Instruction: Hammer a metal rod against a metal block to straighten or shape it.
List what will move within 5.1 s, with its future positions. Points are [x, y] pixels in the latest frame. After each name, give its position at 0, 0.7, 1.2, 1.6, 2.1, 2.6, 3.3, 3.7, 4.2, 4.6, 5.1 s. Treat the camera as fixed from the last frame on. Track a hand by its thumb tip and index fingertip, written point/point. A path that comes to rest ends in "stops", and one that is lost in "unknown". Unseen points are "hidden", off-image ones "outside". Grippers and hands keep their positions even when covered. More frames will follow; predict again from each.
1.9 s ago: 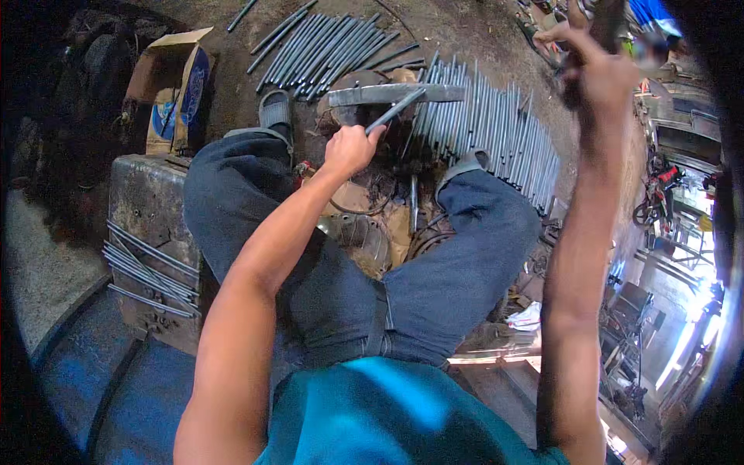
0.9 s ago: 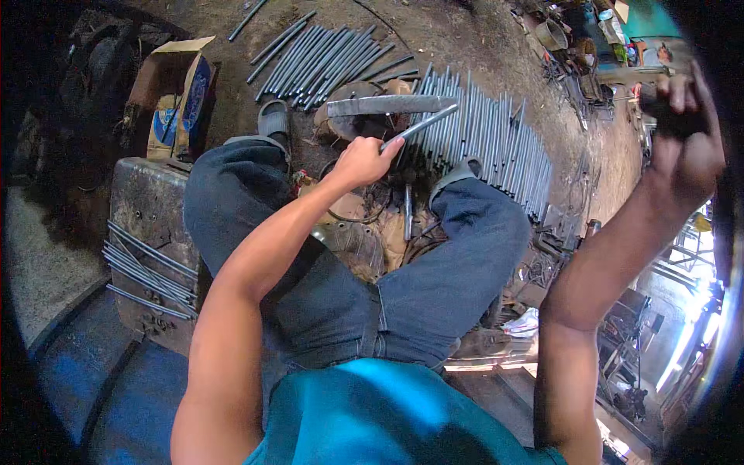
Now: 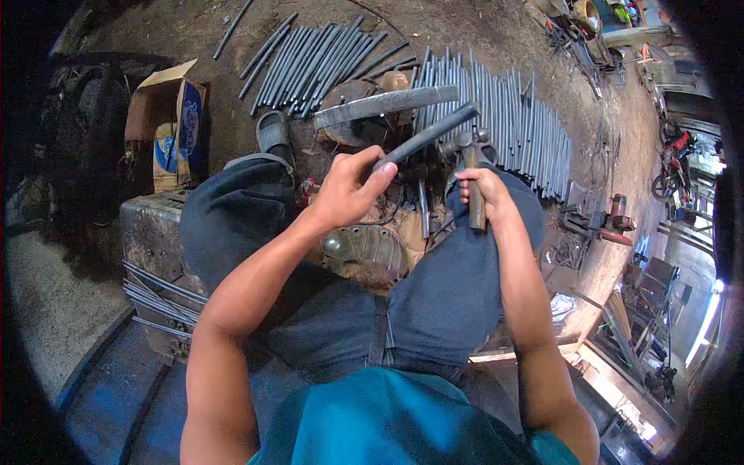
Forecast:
grey steel rod: [386, 163] [376, 150] [402, 183] [401, 181] [401, 182] [401, 178] [410, 180] [415, 174] [406, 171] [407, 172] [402, 167]
ball-peen hammer with wooden handle: [473, 174] [468, 180] [449, 155] [437, 144] [432, 137] [464, 115] [439, 108] [451, 115] [478, 89] [545, 25] [487, 77]
left hand: [392, 166]/[377, 177] [390, 149]/[372, 164] [402, 167]/[408, 182] [407, 162]/[413, 173] [398, 197]/[405, 225] [401, 200]/[405, 228] [410, 205]/[415, 228] [410, 200]/[416, 225] [408, 196]/[411, 222] [406, 198]/[408, 221] [399, 193]/[401, 214]
right hand: [458, 174]/[466, 177] [453, 178]/[456, 180] [426, 152]/[424, 152] [414, 141]/[410, 142] [409, 138]/[408, 138] [434, 112]/[441, 120] [422, 122]/[426, 123] [435, 123]/[443, 124] [448, 100]/[454, 107] [482, 44]/[492, 51] [458, 95]/[465, 98]

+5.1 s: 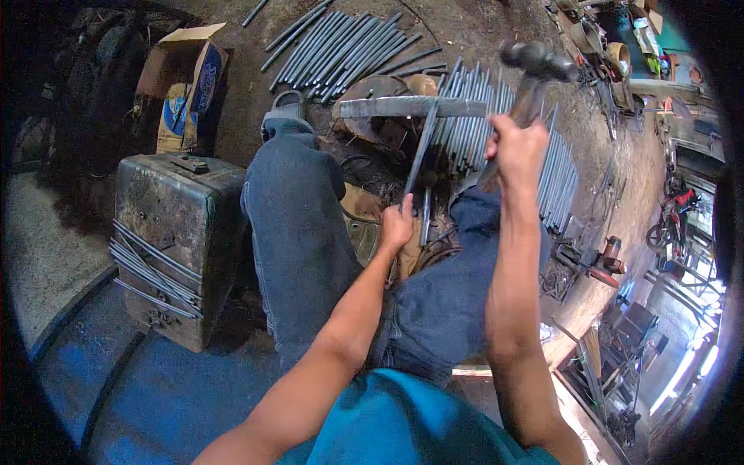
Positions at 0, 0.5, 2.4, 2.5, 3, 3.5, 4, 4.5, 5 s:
ball-peen hammer with wooden handle: [525, 105] [446, 94] [594, 171] [472, 131] [508, 141] [608, 125] [662, 118] [591, 92] [527, 62]
left hand: [408, 197]/[405, 218] [409, 198]/[404, 218] [411, 193]/[403, 213] [402, 195]/[400, 216] [417, 191]/[404, 207] [403, 195]/[393, 206] stops
right hand: [493, 116]/[500, 120] [441, 117]/[447, 110] [541, 123]/[554, 130] [455, 149]/[465, 146] [484, 137]/[488, 141] [561, 82]/[560, 102] [615, 71]/[619, 91] [541, 105]/[548, 102] [496, 81]/[508, 84]

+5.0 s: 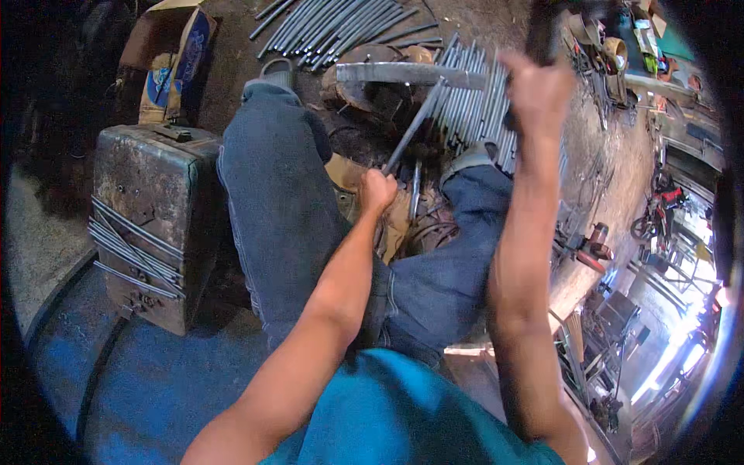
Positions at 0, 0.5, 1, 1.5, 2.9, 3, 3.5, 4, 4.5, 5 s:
grey steel rod: [405, 142] [398, 160] [403, 169] [377, 137] [390, 139] [389, 136] [389, 137] [396, 142] [398, 142] [393, 135]
ball-peen hammer with wooden handle: [541, 41] [493, 74] [569, 169] [469, 174] [462, 119] [490, 94] [475, 70] [499, 66] [439, 112] [471, 149]
left hand: [389, 177]/[382, 180] [387, 184]/[379, 187] [388, 198]/[376, 204] [367, 171]/[359, 177] [376, 154]/[374, 179] [372, 155]/[372, 179] [371, 154]/[373, 184] [378, 163]/[374, 191] [378, 155]/[380, 181] [380, 158]/[382, 180]
right hand: [508, 54]/[518, 59] [472, 95]/[482, 95] [532, 150]/[548, 157] [460, 158]/[470, 164] [437, 136]/[447, 136] [456, 111]/[468, 113] [437, 89]/[450, 93] [466, 82]/[473, 89] [440, 138]/[445, 124] [454, 155]/[458, 157]

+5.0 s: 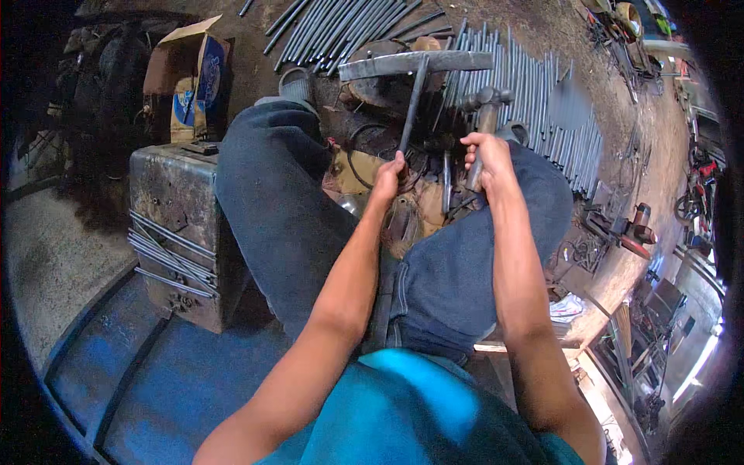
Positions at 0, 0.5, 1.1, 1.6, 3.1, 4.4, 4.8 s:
grey steel rod: [408, 128] [407, 128] [407, 130] [404, 126] [403, 129] [411, 132] [418, 140]
ball-peen hammer with wooden handle: [484, 130] [631, 62] [616, 40] outside [643, 34] [692, 190] [539, 66]
right hand: [467, 138]/[471, 140] [566, 38]/[582, 47] [553, 15]/[569, 37] [484, 5]/[478, 7] outside [659, 84]/[655, 89] [510, 80]/[521, 81]

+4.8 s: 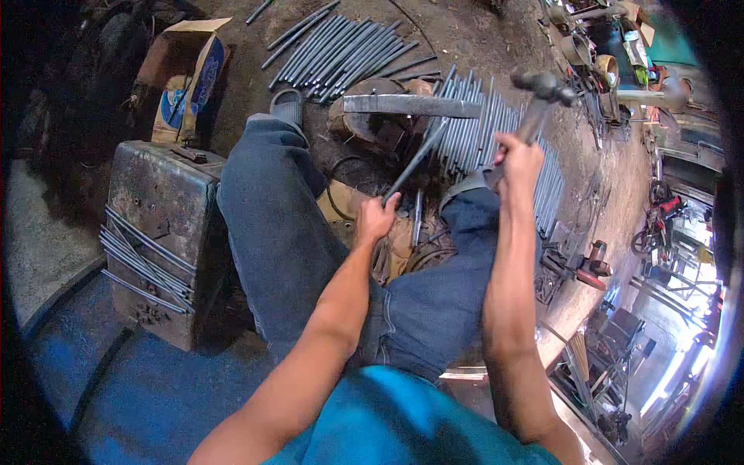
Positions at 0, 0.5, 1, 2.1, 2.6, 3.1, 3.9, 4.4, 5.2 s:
grey steel rod: [403, 177] [408, 178] [397, 165] [382, 157] [380, 159] [340, 162] [371, 164] [381, 197] [389, 167]
ball-peen hammer with wooden handle: [529, 126] [597, 172] [672, 254] [500, 120] [700, 131] [546, 82] [695, 133] [543, 64] [696, 172]
left hand: [397, 192]/[384, 205] [400, 192]/[389, 203] [390, 184]/[381, 199] [383, 173]/[384, 198] [376, 175]/[369, 194] [341, 171]/[338, 187] [369, 180]/[358, 198] [378, 203]/[362, 218] [383, 182]/[373, 199]

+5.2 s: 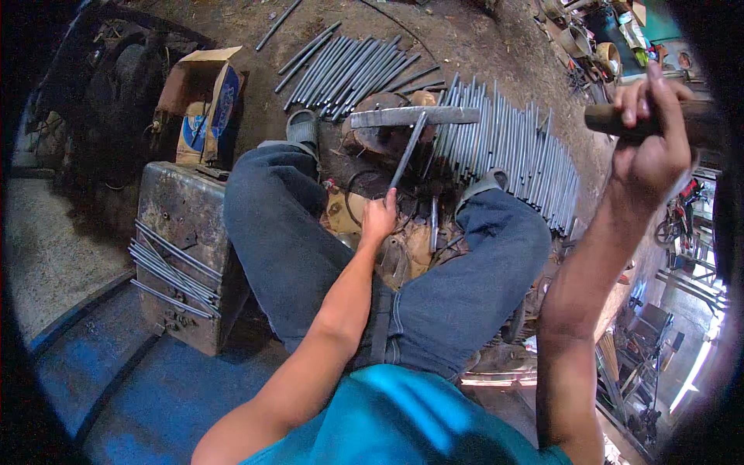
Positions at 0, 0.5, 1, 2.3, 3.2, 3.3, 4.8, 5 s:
grey steel rod: [398, 174] [400, 179] [394, 168] [390, 202] [458, 244] [458, 249] [449, 337] [448, 335]
ball-peen hammer with wooden handle: [674, 122] [451, 109] hidden [485, 216] [490, 213] [488, 211] stops
left hand: [392, 189]/[385, 206] [396, 190]/[387, 212] [386, 184]/[388, 209] [419, 188]/[394, 208] [460, 252]/[447, 246] [463, 258]/[449, 251] [466, 353]/[441, 346] [458, 346]/[447, 328]
right hand: [658, 79]/[646, 72] [440, 132]/[448, 130] unknown

